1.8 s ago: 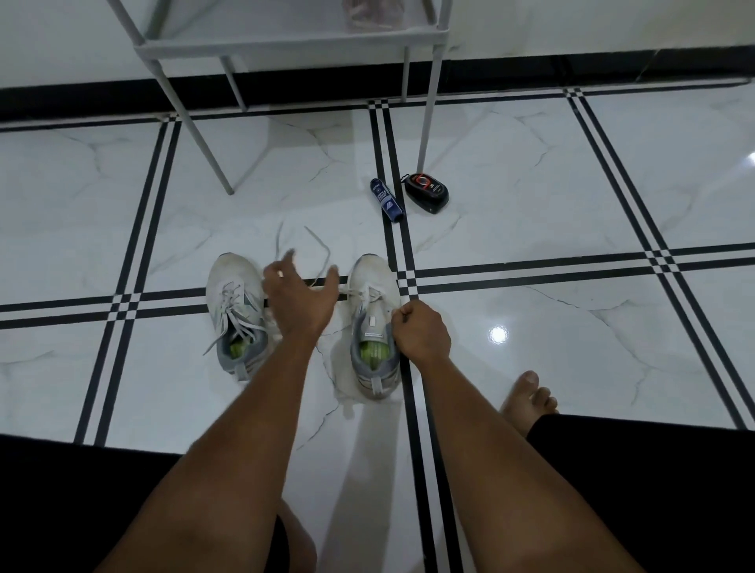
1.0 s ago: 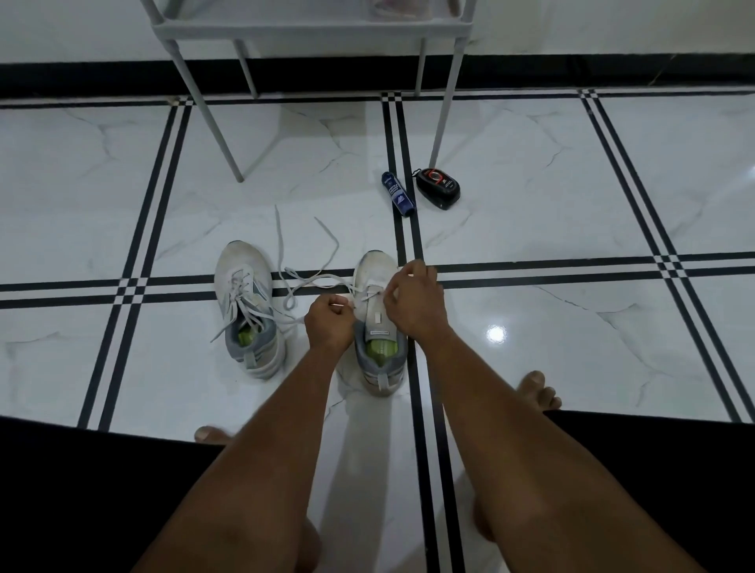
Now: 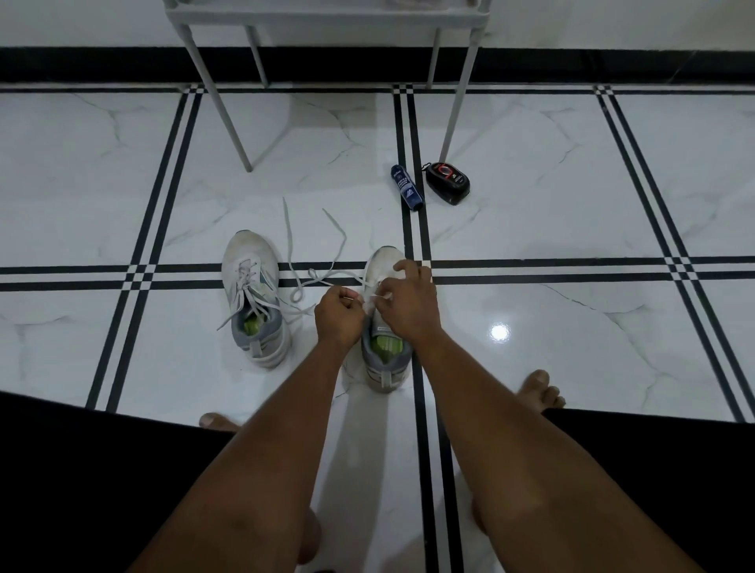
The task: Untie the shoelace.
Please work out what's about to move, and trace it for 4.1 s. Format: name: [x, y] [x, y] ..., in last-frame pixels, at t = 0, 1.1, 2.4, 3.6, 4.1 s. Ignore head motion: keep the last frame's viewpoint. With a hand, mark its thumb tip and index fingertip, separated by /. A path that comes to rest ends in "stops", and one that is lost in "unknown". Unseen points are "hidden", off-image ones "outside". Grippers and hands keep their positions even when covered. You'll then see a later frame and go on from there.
white shoelace: [324, 276] [343, 276] [387, 282] [409, 282] [394, 282]
left hand: [347, 306]/[354, 301] [347, 308]/[352, 303] [331, 291]/[339, 290] [368, 293]/[366, 293] [350, 226]/[343, 230]
right hand: [379, 300]/[380, 298] [377, 289]/[381, 284] [395, 284]/[425, 279] [386, 309]/[391, 310] [388, 311]/[396, 310]

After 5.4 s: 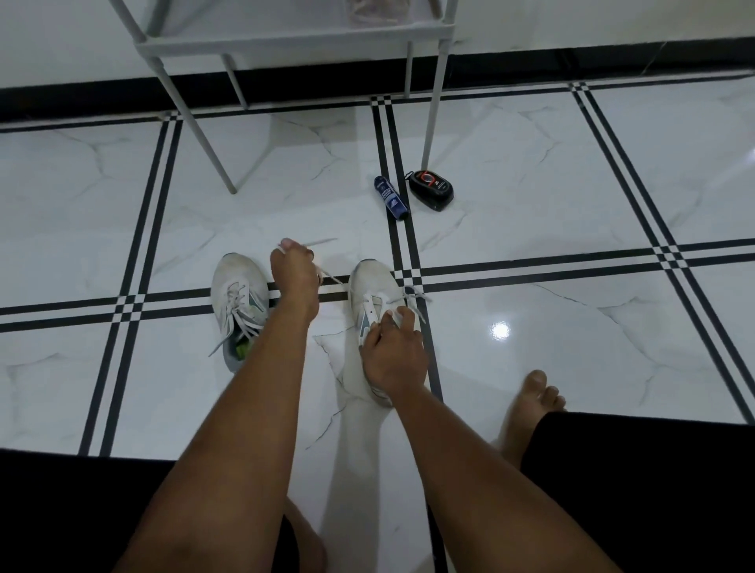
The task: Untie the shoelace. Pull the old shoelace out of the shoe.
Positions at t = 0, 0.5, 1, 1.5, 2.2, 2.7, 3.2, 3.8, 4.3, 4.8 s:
white sneaker with green insole: [377, 327] [378, 327] [379, 327] [379, 327] [380, 327] [380, 325] [377, 326] [377, 324] [386, 318] [391, 317]
white sneaker with green insole: [241, 314] [241, 314] [241, 314] [241, 314] [241, 314] [241, 314] [241, 314] [241, 314] [239, 316] [319, 311]
white shoelace: [342, 284] [374, 300] [359, 292] [325, 259] [357, 292] [348, 284] [458, 250] [456, 274] stops
white shoelace: [239, 311] [239, 311] [239, 311] [239, 311] [239, 311] [239, 311] [239, 311] [239, 311] [239, 311] [316, 301]
left hand: [284, 243]/[302, 251] [360, 308]/[358, 298] [374, 299]/[358, 292] [311, 263]/[315, 265] [354, 296]/[353, 287] [348, 264]/[359, 283] [477, 246]/[472, 234] [360, 316]/[355, 308] [272, 308]/[256, 295] [316, 306]/[316, 307]
right hand: [379, 328]/[388, 324] [377, 327]/[389, 320] [378, 326]/[388, 320] [379, 328]/[390, 322] [376, 326]/[389, 319] [379, 324]/[389, 316] [375, 327]/[384, 317] [390, 316]/[390, 317] [394, 304]/[395, 308] [331, 328]/[339, 307]

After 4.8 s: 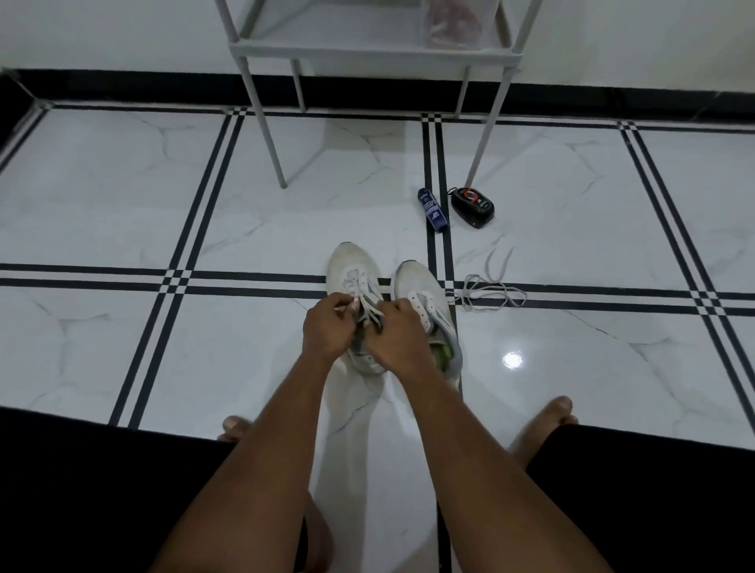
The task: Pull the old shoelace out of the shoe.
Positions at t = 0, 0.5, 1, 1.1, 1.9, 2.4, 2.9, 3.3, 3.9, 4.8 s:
white sneaker with green insole: [357, 307] [361, 311] [361, 310] [360, 310] [346, 314] [345, 313] [345, 313] [343, 313] stops
white shoelace: [362, 295] [354, 283] [358, 291] [344, 269] [339, 287] [343, 286] [342, 291] [335, 286] [324, 284] [326, 284]
left hand: [355, 302]/[354, 303] [322, 258]/[329, 254] [345, 286]/[343, 291] [313, 238]/[315, 244] [344, 305]/[333, 298] [292, 254]/[291, 240] [343, 308]/[336, 307] [326, 315]/[315, 308] [326, 308]/[315, 303] [322, 315]/[313, 300]
right hand: [367, 324]/[375, 307] [339, 342]/[377, 325] [337, 343]/[373, 324] [333, 342]/[373, 322] [348, 283]/[352, 298] [425, 225]/[433, 243] [355, 309]/[370, 293] [338, 316]/[343, 308] [340, 305]/[342, 303] [358, 272]/[360, 256]

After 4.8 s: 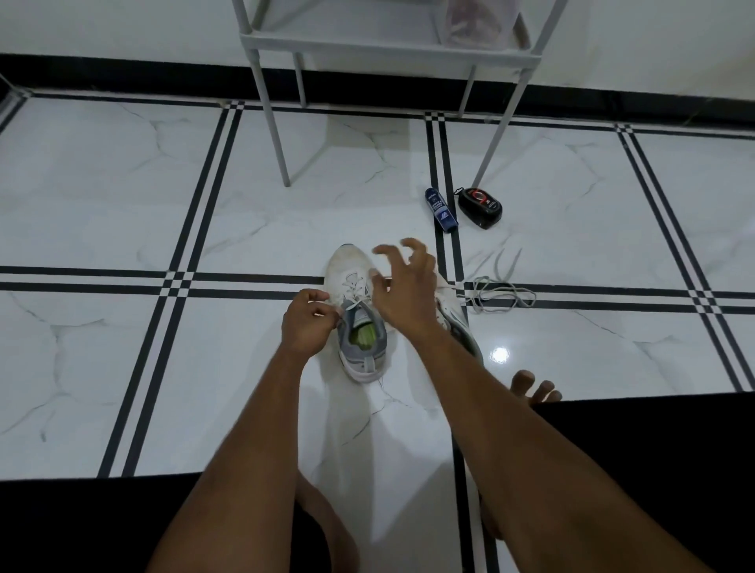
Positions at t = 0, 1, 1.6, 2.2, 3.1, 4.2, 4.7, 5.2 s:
white sneaker with green insole: [356, 313] [368, 291] [355, 315] [353, 316] [361, 313] [359, 318] [354, 318] [352, 320]
white shoelace: [355, 291] [371, 269] [359, 290] [366, 287] [367, 286] [355, 293] [343, 293] [350, 297]
left hand: [337, 320]/[328, 304] [335, 325]/[336, 310] [349, 309]/[342, 316] [328, 320]/[336, 316] [354, 308]/[355, 303] [356, 315]/[351, 305] [310, 286]/[277, 279] [325, 322]/[317, 311]
right hand: [375, 275]/[377, 259] [383, 272]/[381, 273] [361, 304]/[360, 277] [380, 231]/[385, 228] [374, 304]/[376, 308] [375, 306]/[378, 319] [375, 308]/[375, 323] [374, 303]/[380, 331]

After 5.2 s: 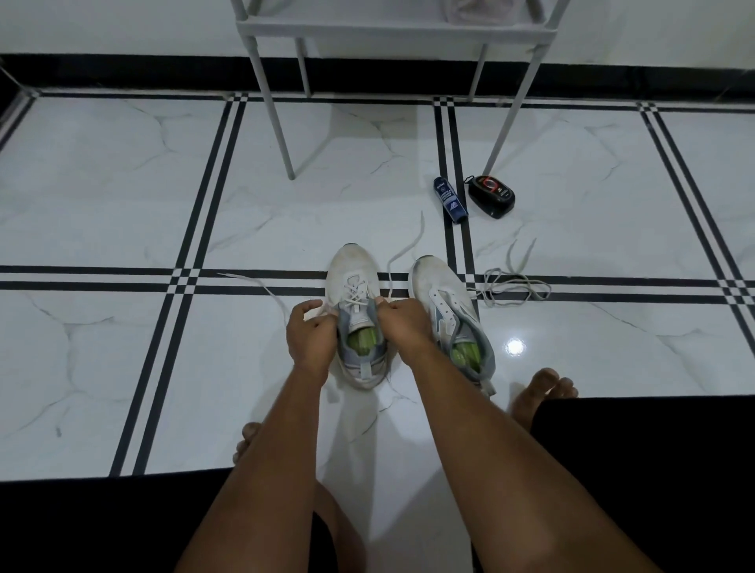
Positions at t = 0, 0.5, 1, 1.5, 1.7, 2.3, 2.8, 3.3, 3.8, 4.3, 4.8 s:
white shoelace: [355, 292] [361, 288] [362, 293] [353, 296] [354, 293] [342, 293] [339, 295] [348, 294] [346, 296] [347, 294] [360, 291]
left hand: [330, 318]/[322, 306] [362, 307]/[356, 310] [359, 312]/[354, 316] [364, 309]/[354, 304] [359, 309]/[351, 314] [332, 297]/[315, 285] [305, 278]/[277, 276] [328, 312]/[326, 315] [327, 319]/[324, 319] stops
right hand: [380, 298]/[387, 327] [379, 303]/[389, 329] [375, 306]/[385, 332] [375, 306]/[382, 333] [375, 305]/[380, 333] [375, 305]/[382, 332] [375, 307]/[384, 333] [359, 313]/[351, 305] [353, 301]/[354, 288] [352, 276]/[356, 263] [410, 237]/[417, 229]

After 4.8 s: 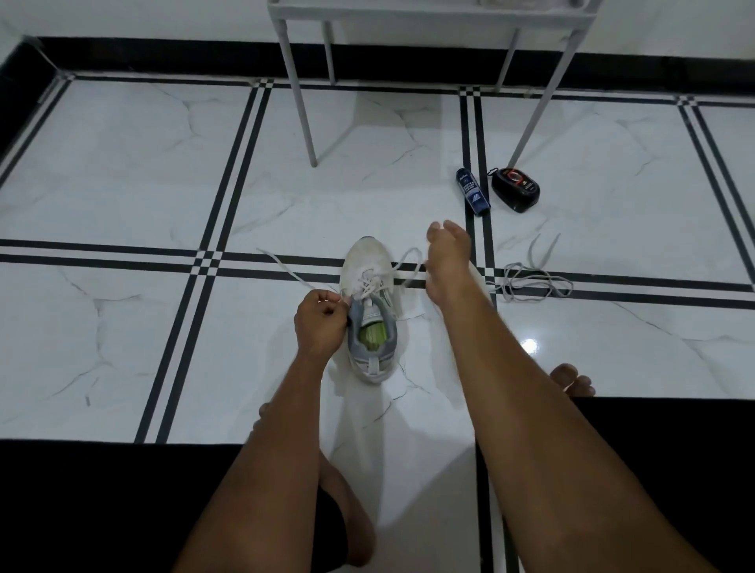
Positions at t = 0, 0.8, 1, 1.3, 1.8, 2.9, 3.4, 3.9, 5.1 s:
white shoelace: [380, 279] [371, 279] [370, 283] [370, 283] [363, 286] [363, 285] [365, 293] [397, 260] [393, 276]
left hand: [348, 304]/[339, 306] [342, 304]/[343, 297] [346, 304]/[348, 291] [339, 308]/[347, 297] [349, 305]/[350, 299] [347, 304]/[342, 305] [346, 307]/[339, 305] [346, 308]/[348, 296] [370, 298]/[368, 288]
right hand: [433, 227]/[440, 220] [367, 265]/[413, 254] [375, 301]/[391, 280] [385, 301]/[381, 278] [376, 282]/[378, 283] [364, 289]/[360, 292] [364, 305]/[363, 299] [367, 256]/[420, 235] [391, 302]/[408, 327]

